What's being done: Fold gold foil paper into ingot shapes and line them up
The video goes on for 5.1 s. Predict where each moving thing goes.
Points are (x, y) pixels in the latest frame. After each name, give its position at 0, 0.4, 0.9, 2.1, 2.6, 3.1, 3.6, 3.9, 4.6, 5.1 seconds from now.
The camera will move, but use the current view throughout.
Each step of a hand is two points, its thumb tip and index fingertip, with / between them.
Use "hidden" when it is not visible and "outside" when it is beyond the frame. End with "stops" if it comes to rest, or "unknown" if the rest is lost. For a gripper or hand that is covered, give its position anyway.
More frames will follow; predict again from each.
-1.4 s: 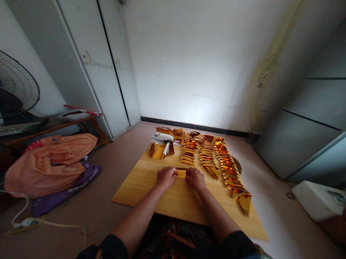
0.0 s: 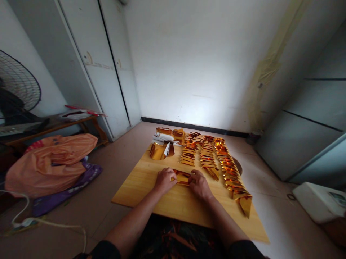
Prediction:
gold foil paper sheet: (183, 178) (182, 177) (182, 178) (181, 179) (180, 179) (180, 183) (181, 182) (181, 182) (179, 186) (180, 186)
left hand: (176, 180)/(176, 180) (175, 181)/(176, 170) (175, 181)/(177, 168) (174, 181)/(177, 176) (170, 183)/(175, 182) (170, 189)/(176, 186) (176, 182)/(175, 186) (176, 182)/(176, 185) (175, 183)/(179, 178) (174, 184)/(174, 188)
right hand: (193, 183)/(189, 183) (192, 178)/(190, 175) (191, 177)/(190, 176) (188, 184)/(187, 181) (190, 186)/(187, 184) (190, 189)/(186, 191) (187, 182)/(187, 176) (187, 178)/(185, 173) (184, 186)/(180, 181) (187, 193)/(184, 187)

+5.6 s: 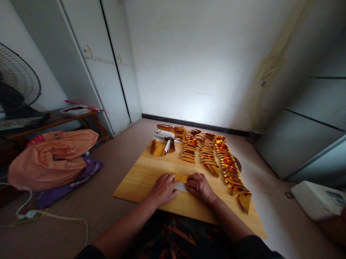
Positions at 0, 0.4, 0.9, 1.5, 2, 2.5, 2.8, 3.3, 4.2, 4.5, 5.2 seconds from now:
gold foil paper sheet: (181, 183) (181, 182) (183, 183) (182, 180) (181, 179) (180, 179) (181, 179) (182, 180) (180, 174) stops
left hand: (177, 191)/(180, 184) (179, 188)/(179, 185) (179, 185)/(178, 188) (180, 185)/(179, 188) (177, 190)/(179, 189) (177, 190)/(183, 187) (178, 191)/(181, 189) (179, 190)/(180, 190) (176, 182)/(178, 185) (173, 185)/(179, 185) (178, 184)/(178, 187)
right hand: (187, 188)/(185, 187) (186, 190)/(186, 186) (187, 194)/(186, 186) (187, 191)/(186, 185) (186, 183)/(187, 185) (185, 183)/(186, 184) (187, 183)/(186, 181) (191, 181)/(185, 180) (183, 187)/(179, 186) stops

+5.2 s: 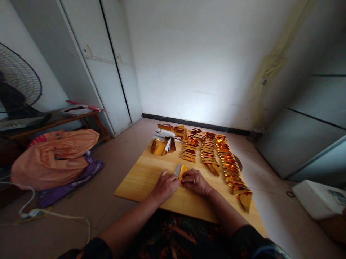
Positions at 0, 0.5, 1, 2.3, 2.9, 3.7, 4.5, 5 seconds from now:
left hand: (178, 183)/(179, 186) (177, 181)/(178, 184) (173, 185)/(179, 184) (171, 187)/(181, 182) (172, 187)/(180, 183) (177, 184)/(179, 184) (175, 175)/(176, 178) (174, 178)/(175, 180)
right hand: (183, 185)/(181, 184) (182, 183)/(180, 182) (181, 181)/(179, 182) (181, 178)/(183, 180) (182, 177)/(182, 178) (186, 178)/(182, 176) (183, 182)/(182, 184) (182, 181)/(184, 184)

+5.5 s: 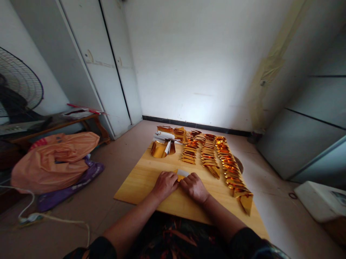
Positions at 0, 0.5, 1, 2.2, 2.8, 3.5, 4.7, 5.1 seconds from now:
left hand: (178, 182)/(176, 182) (176, 179)/(177, 182) (176, 182)/(178, 183) (176, 184)/(179, 183) (176, 184)/(182, 181) (177, 184)/(182, 183) (173, 176)/(177, 175) (173, 176)/(177, 177)
right hand: (181, 184)/(183, 186) (183, 181)/(182, 181) (187, 179)/(187, 181) (185, 175)/(186, 175) (185, 175)/(186, 175) (186, 176)/(185, 175) (183, 185)/(179, 182) (181, 183)/(178, 180)

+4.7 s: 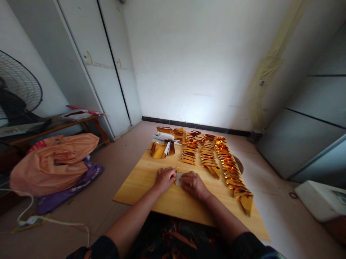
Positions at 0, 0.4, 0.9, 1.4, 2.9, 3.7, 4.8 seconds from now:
right hand: (183, 186)/(179, 183) (181, 184)/(178, 181) (179, 180)/(176, 181) (179, 177)/(179, 180) (181, 177)/(181, 176) (180, 182)/(178, 183) (183, 178)/(183, 179)

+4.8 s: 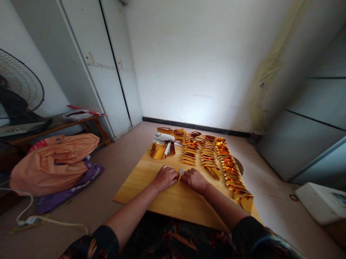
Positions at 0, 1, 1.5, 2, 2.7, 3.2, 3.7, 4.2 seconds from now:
left hand: (177, 180)/(178, 178) (177, 176)/(179, 176) (175, 171)/(179, 166) (175, 170)/(179, 164) (176, 171)/(178, 172) (175, 171)/(178, 172) (177, 172)/(178, 171) (174, 171)/(178, 172)
right hand: (183, 179)/(184, 180) (186, 176)/(185, 177) (188, 172)/(186, 172) (188, 172)/(187, 172) (188, 173)/(186, 173) (187, 171)/(185, 173) (180, 172)/(185, 171) (188, 174)/(186, 172)

